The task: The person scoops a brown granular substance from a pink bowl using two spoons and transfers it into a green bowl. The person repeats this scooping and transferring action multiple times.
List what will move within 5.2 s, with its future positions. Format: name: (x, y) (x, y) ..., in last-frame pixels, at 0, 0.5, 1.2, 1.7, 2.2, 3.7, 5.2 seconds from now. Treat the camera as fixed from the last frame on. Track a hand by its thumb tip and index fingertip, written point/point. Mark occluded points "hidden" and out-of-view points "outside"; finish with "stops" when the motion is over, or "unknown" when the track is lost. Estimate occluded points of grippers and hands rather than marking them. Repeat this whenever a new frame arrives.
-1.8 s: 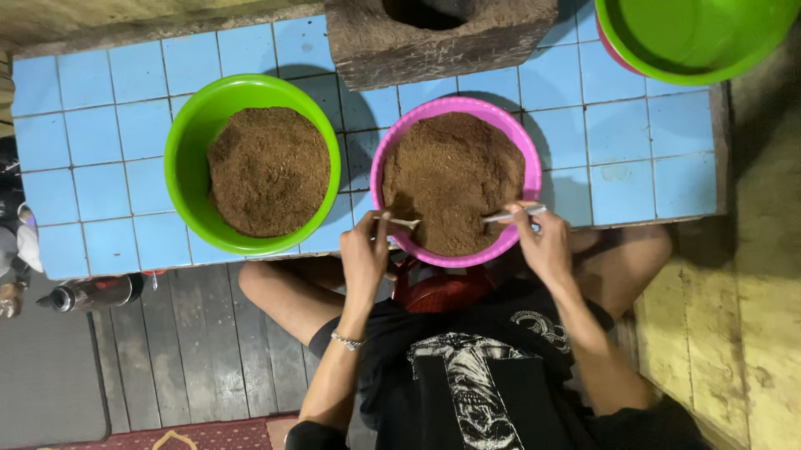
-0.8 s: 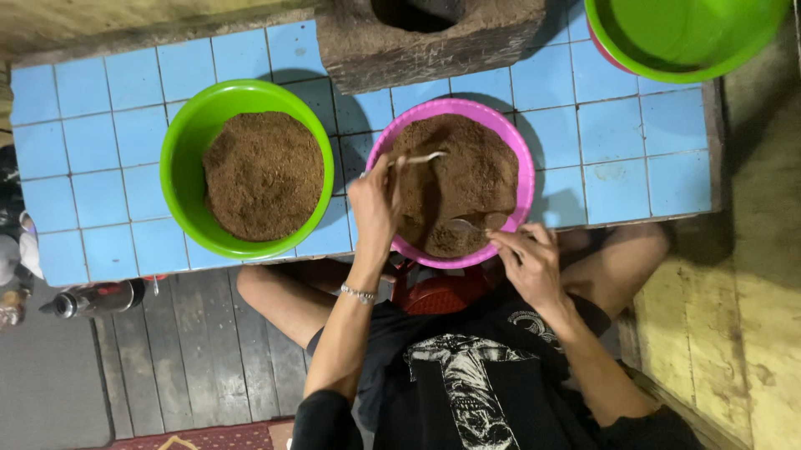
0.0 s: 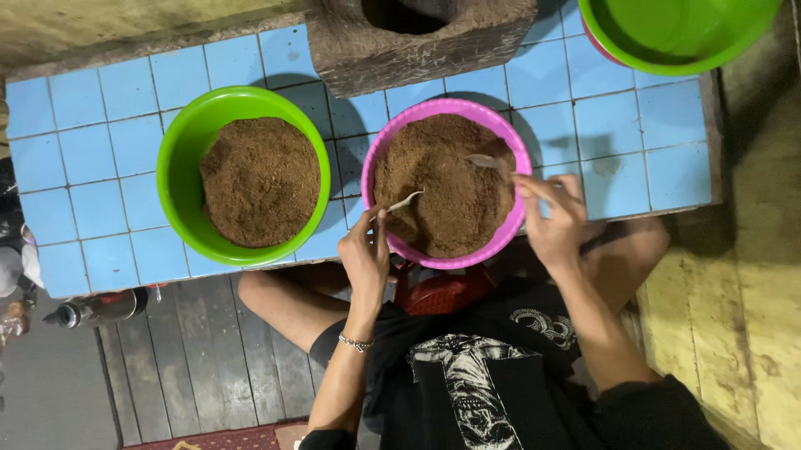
white plastic spoon: (398, 205) (412, 177) (396, 201) (406, 194) (418, 190) (418, 190) (408, 195)
metal spoon: (507, 171) (516, 158) (531, 192) (528, 190) (560, 186) (560, 186) (521, 199)
large green plastic bowl: (678, 13) (678, 13) (678, 13) (678, 13) (678, 13) (644, 45) (616, 90)
left hand: (381, 214)/(387, 207) (403, 177)/(405, 189) (371, 207)/(379, 204) (395, 194)/(350, 170) (597, 106)/(594, 94) (600, 112)/(595, 128) (403, 189)/(395, 178)
right hand: (523, 185)/(518, 182) (538, 173)/(532, 167) (544, 193)/(541, 190) (566, 185)/(553, 168) (668, 118)/(616, 119) (613, 129)/(578, 145) (534, 200)/(521, 192)

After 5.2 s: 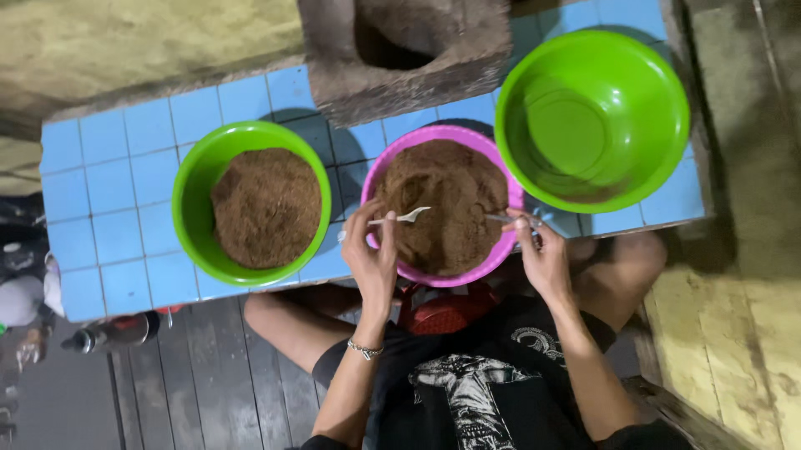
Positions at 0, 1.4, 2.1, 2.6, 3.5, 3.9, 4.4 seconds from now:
white plastic spoon: (398, 219) (389, 221) (381, 167) (398, 183) (389, 175) stops
metal spoon: (503, 220) (493, 218) (490, 156) (476, 170) (490, 165) (480, 164) (489, 164)
left hand: (390, 213)/(383, 203) (367, 227)/(371, 222) (355, 178)/(359, 168) (375, 186)/(381, 181) (361, 181)/(364, 175) stops
right hand: (518, 221)/(506, 213) (511, 225)/(505, 220) (512, 168)/(506, 163) (497, 191)/(494, 184) (516, 186)/(515, 179) (507, 179)/(507, 171) (517, 174)/(517, 169)

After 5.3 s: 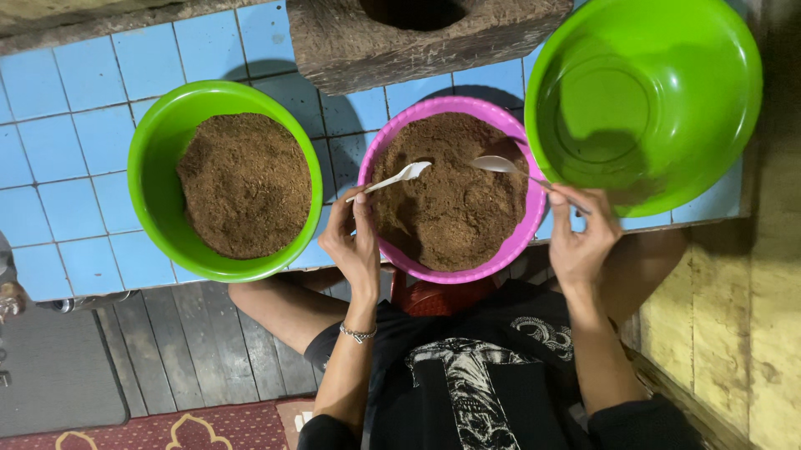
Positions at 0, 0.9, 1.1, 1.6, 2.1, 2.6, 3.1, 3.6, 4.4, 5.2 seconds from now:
white plastic spoon: (392, 180) (389, 184) (389, 185) (379, 198) (379, 205) (387, 213) (398, 212) (400, 233) (394, 242) (406, 214)
metal spoon: (526, 176) (523, 187) (510, 197) (489, 204) (518, 198) (480, 165) (523, 212) (537, 219) (520, 234) (523, 211)
left hand: (359, 196)/(363, 190) (355, 197)/(360, 191) (357, 200)/(360, 194) (348, 213)/(351, 206) (346, 224)/(349, 216) (352, 230)/(356, 222) (354, 225)/(364, 221) (358, 243)/(367, 237) (352, 257)/(359, 248) (379, 221)/(379, 221)
right hand: (561, 193)/(561, 188) (551, 205)/(547, 199) (534, 209)/(533, 205) (512, 221)/(508, 216) (538, 212)/(532, 205) (503, 191)/(495, 180) (550, 231)/(543, 223) (562, 237)/(556, 229) (539, 244)/(533, 236) (533, 212)/(531, 204)

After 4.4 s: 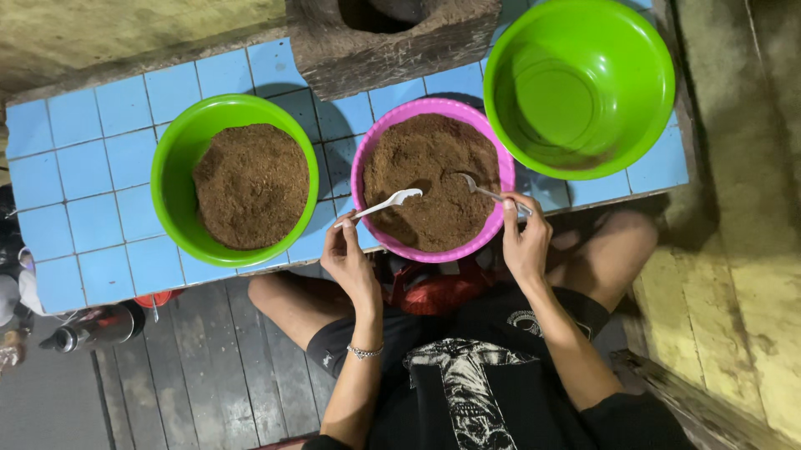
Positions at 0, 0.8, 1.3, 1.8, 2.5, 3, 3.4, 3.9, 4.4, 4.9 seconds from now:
white plastic spoon: (382, 206) (391, 185) (372, 186) (381, 184) (370, 194) (370, 196) (367, 191) (369, 188) (367, 195) (395, 190)
metal spoon: (492, 194) (493, 177) (505, 180) (496, 181) (489, 182) (489, 183) (491, 173) (493, 178) (504, 181) (493, 186)
left hand: (346, 221)/(352, 214) (368, 192)/(369, 192) (350, 189)/(353, 186) (355, 188)/(360, 185) (338, 202)/(343, 197) (338, 203)/(342, 199) (337, 204)/(343, 198) (344, 207)/(349, 200) (341, 209)/(346, 202) (390, 189)/(390, 198)
right hand: (509, 200)/(503, 195) (501, 175)/(500, 171) (520, 179)/(517, 177) (510, 180)/(503, 176) (513, 179)/(508, 175) (514, 179)/(511, 175) (518, 182)/(512, 177) (518, 187)/(509, 182) (523, 182)/(518, 180) (502, 182)/(497, 183)

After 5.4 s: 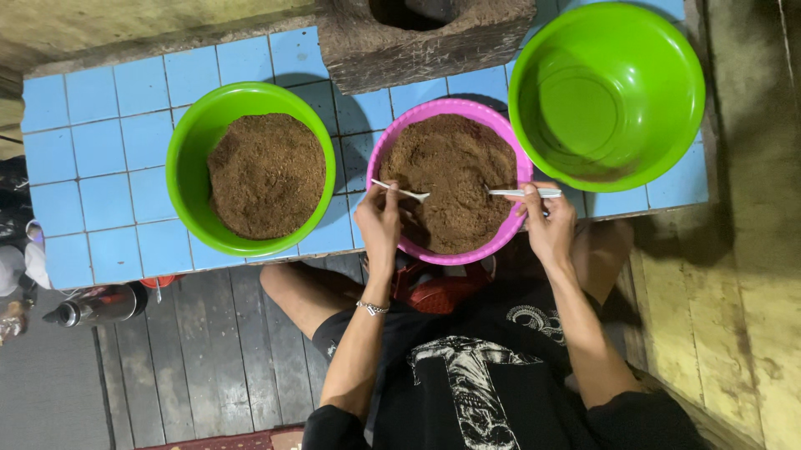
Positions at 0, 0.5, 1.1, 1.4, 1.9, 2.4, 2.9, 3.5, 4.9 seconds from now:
white plastic spoon: (405, 193) (399, 194) (407, 183) (442, 153) (561, 111) (517, 115) (376, 178) (393, 193) (396, 189)
metal spoon: (513, 193) (512, 189) (525, 189) (585, 170) (629, 131) (623, 153) (538, 188) (509, 194) (519, 188)
left hand: (391, 186)/(399, 187) (377, 187)/(385, 188) (386, 176)/(392, 177) (423, 146)/(428, 148) (556, 125)/(563, 117) (499, 126)/(502, 116) (355, 186)/(357, 181) (381, 194)/(385, 187) (379, 189)/(381, 184)
right hand: (529, 188)/(521, 186) (542, 187)/(534, 185) (557, 183)/(559, 177) (626, 167)/(632, 157) (640, 158)/(635, 142) (651, 172)/(657, 155) (554, 190)/(555, 188) (523, 191)/(519, 187) (545, 183)/(542, 176)

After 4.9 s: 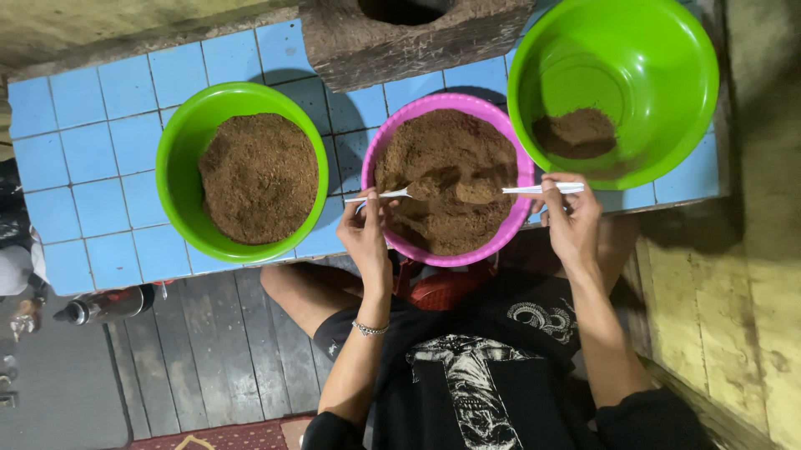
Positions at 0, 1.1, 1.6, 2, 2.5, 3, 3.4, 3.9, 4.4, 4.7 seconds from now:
white plastic spoon: (392, 194) (555, 78) (473, 119) (364, 192) (379, 195) (379, 201) (391, 198) (509, 102) (549, 111) (475, 141)
metal spoon: (521, 190) (662, 107) (605, 151) (514, 177) (507, 179) (501, 186) (516, 186) (658, 133) (640, 145) (599, 173)
left hand: (375, 195)/(377, 189) (544, 91)/(544, 80) (451, 129)/(452, 122) (346, 199)/(351, 195) (370, 195)/(374, 189) (362, 202)/(363, 197) (372, 199)/(372, 194) (488, 110)/(493, 103) (543, 121)/(543, 107) (457, 149)/(459, 140)
right hand: (547, 185)/(545, 178) (673, 134)/(671, 119) (632, 170)/(631, 161) (529, 183)/(523, 177) (522, 178)/(516, 172) (528, 184)/(525, 177) (545, 181)/(540, 175) (704, 141)/(700, 137) (653, 168)/(650, 159) (627, 186)/(624, 177)

